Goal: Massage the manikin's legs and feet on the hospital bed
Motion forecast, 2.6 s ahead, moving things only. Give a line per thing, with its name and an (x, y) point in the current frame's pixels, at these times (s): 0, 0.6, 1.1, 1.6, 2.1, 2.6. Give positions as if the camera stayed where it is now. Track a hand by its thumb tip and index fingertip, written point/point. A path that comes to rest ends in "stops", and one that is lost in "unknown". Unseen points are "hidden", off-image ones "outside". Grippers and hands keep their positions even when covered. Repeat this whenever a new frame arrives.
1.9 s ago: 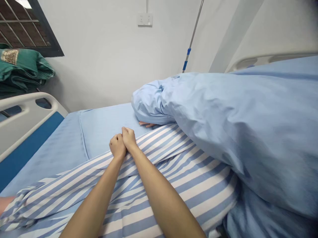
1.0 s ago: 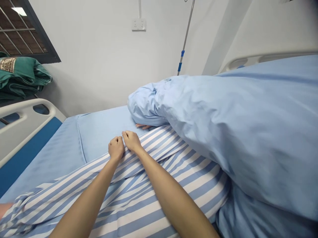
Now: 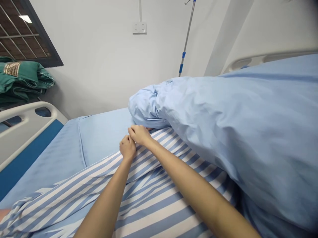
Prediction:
left hand: (130, 136)/(134, 141) (137, 125)/(140, 131) (144, 130)/(146, 135) (146, 128)/(149, 134) (150, 125)/(152, 131) (150, 127)/(154, 131)
right hand: (131, 129)/(132, 135) (141, 124)/(140, 132) (145, 120)/(144, 125) (151, 124)/(148, 129) (155, 119)/(153, 126) (155, 122)/(157, 128)

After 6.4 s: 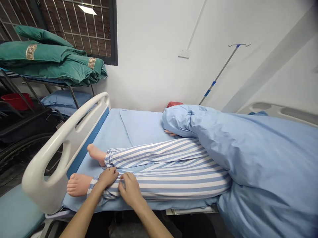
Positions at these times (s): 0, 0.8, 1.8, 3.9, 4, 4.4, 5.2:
left hand: (117, 172)/(116, 175) (116, 178)/(118, 176) (116, 173)/(117, 172) (125, 171)/(126, 169) (123, 174)/(125, 169) (121, 175)/(122, 169) (129, 171)/(131, 170)
right hand: (122, 184)/(120, 182) (124, 181)/(121, 182) (119, 170)/(116, 177) unknown

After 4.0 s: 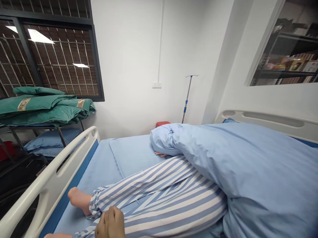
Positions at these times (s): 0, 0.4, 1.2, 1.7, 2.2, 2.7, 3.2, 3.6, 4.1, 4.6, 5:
left hand: (111, 219)/(113, 212) (110, 222)/(112, 213) (117, 213)/(120, 212) (117, 218)/(119, 211) (122, 206)/(123, 208) (126, 206)/(129, 211) (127, 209)/(130, 209) (128, 206)/(131, 210) (134, 205)/(135, 209) (135, 207)/(137, 213) (136, 207)/(137, 213)
right hand: (60, 234)/outside (113, 209)/(109, 220) (122, 203)/(119, 215) (121, 206)/(120, 214) (126, 204)/(123, 214) (131, 200)/(128, 212) (131, 201)/(129, 214) (133, 203)/(131, 214) (136, 201)/(137, 212) (139, 197)/(138, 210) (142, 200)/(139, 211)

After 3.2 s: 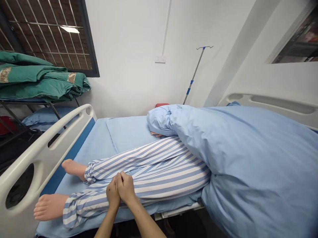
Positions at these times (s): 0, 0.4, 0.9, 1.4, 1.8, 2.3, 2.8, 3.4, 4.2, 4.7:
left hand: (118, 179)/(120, 179) (118, 176)/(121, 180) (124, 176)/(125, 179) (125, 178)/(127, 182) (126, 177)/(127, 182) (132, 169)/(133, 177) (132, 175)/(134, 180) (134, 176)/(136, 182) (137, 176)/(140, 174) (139, 174)/(142, 173)
right hand: (120, 174)/(118, 183) (122, 175)/(120, 183) (126, 174)/(126, 182) (128, 171)/(126, 180) (131, 173)/(128, 181) (135, 170)/(133, 178) (135, 169)/(135, 178) (139, 171)/(137, 179) (144, 167)/(143, 175) (143, 167)/(142, 173)

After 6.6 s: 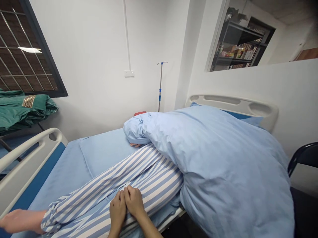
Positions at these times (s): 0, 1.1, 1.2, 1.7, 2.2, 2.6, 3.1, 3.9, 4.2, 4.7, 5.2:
left hand: (123, 193)/(126, 195) (129, 188)/(132, 191) (129, 188)/(132, 193) (130, 188)/(133, 195) (134, 181)/(138, 187) (136, 187)/(137, 186) (136, 185)/(139, 188) (139, 188)/(142, 186) (139, 186)/(141, 185) (140, 185)/(143, 187) (144, 174)/(147, 182)
right hand: (127, 186)/(125, 195) (130, 181)/(131, 192) (130, 181)/(130, 193) (134, 183)/(133, 192) (138, 178)/(139, 187) (137, 178)/(139, 188) (140, 179)/(139, 188) (143, 176)/(146, 185) (142, 176)/(144, 186) (145, 177)/(144, 184) (148, 174)/(147, 182)

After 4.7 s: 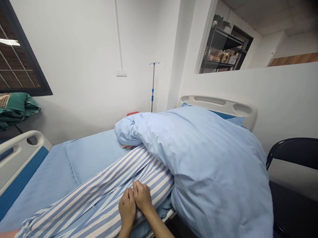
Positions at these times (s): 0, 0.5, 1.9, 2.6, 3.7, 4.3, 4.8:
left hand: (130, 191)/(134, 193) (134, 179)/(137, 188) (141, 172)/(141, 181) (143, 181)/(145, 180) (147, 175)/(149, 176) (148, 175)/(151, 177) (91, 202)/(91, 215)
right hand: (135, 183)/(134, 190) (138, 179)/(137, 188) (144, 174)/(144, 182) (142, 174)/(143, 180) (149, 170)/(150, 178) (153, 165)/(153, 172) (153, 166)/(154, 172)

